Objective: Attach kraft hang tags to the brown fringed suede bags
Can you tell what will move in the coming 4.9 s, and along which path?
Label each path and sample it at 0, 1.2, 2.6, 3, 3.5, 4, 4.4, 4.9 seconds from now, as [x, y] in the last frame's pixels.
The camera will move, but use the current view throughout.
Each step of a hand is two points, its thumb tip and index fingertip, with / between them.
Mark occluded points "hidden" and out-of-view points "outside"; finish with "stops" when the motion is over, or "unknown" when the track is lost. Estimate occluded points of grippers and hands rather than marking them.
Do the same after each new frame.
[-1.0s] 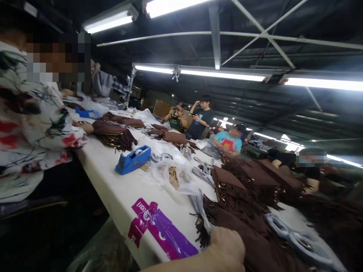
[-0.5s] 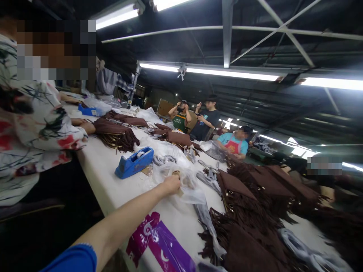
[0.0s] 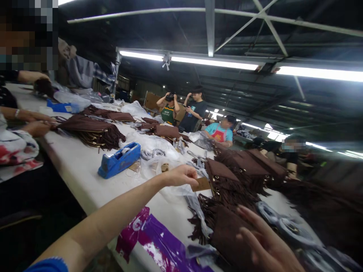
kraft hang tag: [201, 184] hidden [230, 243] [228, 243] hidden hidden hidden hidden
brown fringed suede bag: [233, 236] [233, 236] [270, 255] [268, 253] [272, 258] [271, 258] [272, 259] [265, 248]
left hand: [195, 185]/[193, 184] [221, 224]/[217, 231] [204, 236]/[204, 234] [203, 227]/[202, 227] [206, 231]/[203, 229] [206, 229]/[207, 231] [200, 232]/[206, 231] [209, 227]/[215, 235]

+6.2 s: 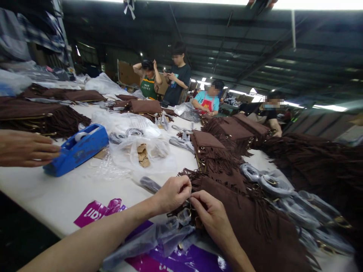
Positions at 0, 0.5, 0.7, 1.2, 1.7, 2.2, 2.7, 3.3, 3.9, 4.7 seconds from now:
kraft hang tag: hidden [197, 222] [197, 222] [197, 221] [198, 221] [198, 219] [197, 218] [199, 216] [197, 209] [195, 206]
left hand: [188, 190]/[188, 194] [190, 194]/[189, 195] [187, 193]/[187, 194] [188, 192]/[187, 193] [186, 202]/[188, 200] [188, 204]/[187, 207] [185, 203]/[187, 204] [185, 199]/[186, 197] [181, 192]/[183, 190] [195, 210]/[201, 199]
right hand: [194, 198]/[190, 203] [194, 199]/[189, 202] [192, 203]/[185, 202] [185, 204]/[185, 212] [192, 194]/[192, 201] [192, 193]/[193, 200] [192, 193]/[194, 201] [193, 196]/[195, 200] [196, 215]/[192, 200] [197, 206]/[196, 212]

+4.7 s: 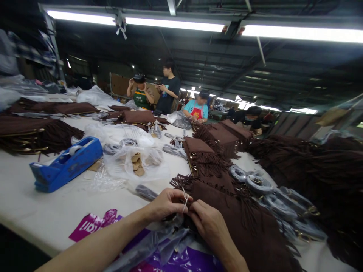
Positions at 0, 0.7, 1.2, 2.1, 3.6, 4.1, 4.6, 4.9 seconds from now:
kraft hang tag: [189, 209] [187, 207] [187, 202] [187, 193] hidden hidden hidden hidden
brown fringed suede bag: [239, 223] [239, 223] [239, 223] [239, 223] [235, 225] [178, 151] [151, 116] [138, 119]
brown fringed suede bag: [214, 180] [214, 180] [214, 180] [214, 180] [187, 176] [187, 175] [181, 175] [181, 176]
left hand: [188, 212]/[193, 202] [183, 210]/[194, 201] [181, 216]/[190, 210] [179, 200]/[185, 192] [182, 210]/[191, 202] [166, 194]/[171, 197] [165, 202]/[169, 202] [164, 191]/[169, 193]
right hand: [191, 210]/[191, 215] [192, 201]/[191, 197] [191, 205]/[182, 203] [194, 203]/[196, 201] [242, 251]/[220, 223] unknown

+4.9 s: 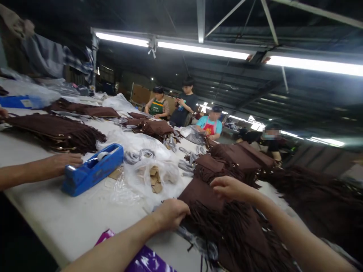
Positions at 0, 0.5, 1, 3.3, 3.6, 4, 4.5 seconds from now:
brown fringed suede bag: [205, 202] [220, 211] outside hidden outside stops
kraft hang tag: hidden hidden hidden hidden [182, 191] [229, 222] outside
left hand: [185, 216]/[190, 220] [169, 196]/[172, 199] [182, 207]/[192, 205] [152, 186]/[157, 173] [155, 180]/[163, 173] [195, 221]/[191, 225] [229, 237]/[233, 243]
right hand: [214, 192]/[211, 190] [249, 237]/[237, 235] outside unknown

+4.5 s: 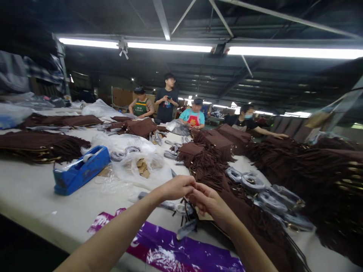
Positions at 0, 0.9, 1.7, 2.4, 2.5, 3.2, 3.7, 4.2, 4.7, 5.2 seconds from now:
brown fringed suede bag: [238, 223] [222, 208] [219, 206] [214, 201] [215, 201] [214, 202] [214, 201] [215, 202] [219, 207] [219, 207]
kraft hang tag: [204, 214] hidden [201, 209] [193, 205] [193, 205] [192, 207] [189, 208] [186, 208] [183, 209] [181, 206]
left hand: [193, 192]/[197, 196] [183, 190]/[183, 192] [178, 195]/[179, 197] [172, 191]/[177, 190] [171, 190]/[177, 190] [173, 191]/[177, 186] [171, 200]/[179, 196] [173, 189]/[178, 193] [176, 183]/[179, 185] [177, 187]/[178, 184]
right hand: [192, 191]/[188, 190] [216, 191]/[216, 196] [189, 186]/[190, 192] [185, 184]/[186, 190] [185, 185]/[186, 190] [180, 189]/[178, 192] [183, 200]/[181, 205] [183, 198]/[181, 197] [178, 186]/[178, 193] [180, 185]/[181, 193]

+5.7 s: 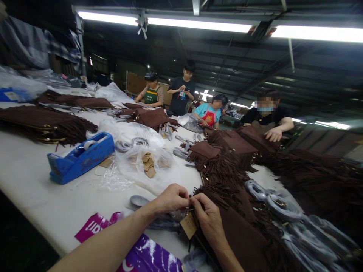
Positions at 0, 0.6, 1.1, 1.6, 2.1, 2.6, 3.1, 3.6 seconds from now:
brown fringed suede bag: [240, 234] [240, 234] [240, 234] [240, 234] [240, 234] [240, 234] [244, 244] [243, 258]
kraft hang tag: [189, 225] [189, 222] [190, 222] [203, 205] [184, 186] [171, 173] [178, 190] [178, 190]
left hand: [190, 204]/[188, 207] [189, 203]/[189, 206] [184, 195]/[184, 196] [185, 191]/[185, 192] [186, 209]/[194, 219] [165, 175]/[171, 175] [193, 233]/[203, 236] outside
right hand: [193, 198]/[192, 208] [194, 197]/[193, 207] [192, 228]/[191, 215] [207, 201]/[202, 204] [198, 196]/[201, 207] [202, 225]/[198, 215] outside [269, 265]/[262, 271]

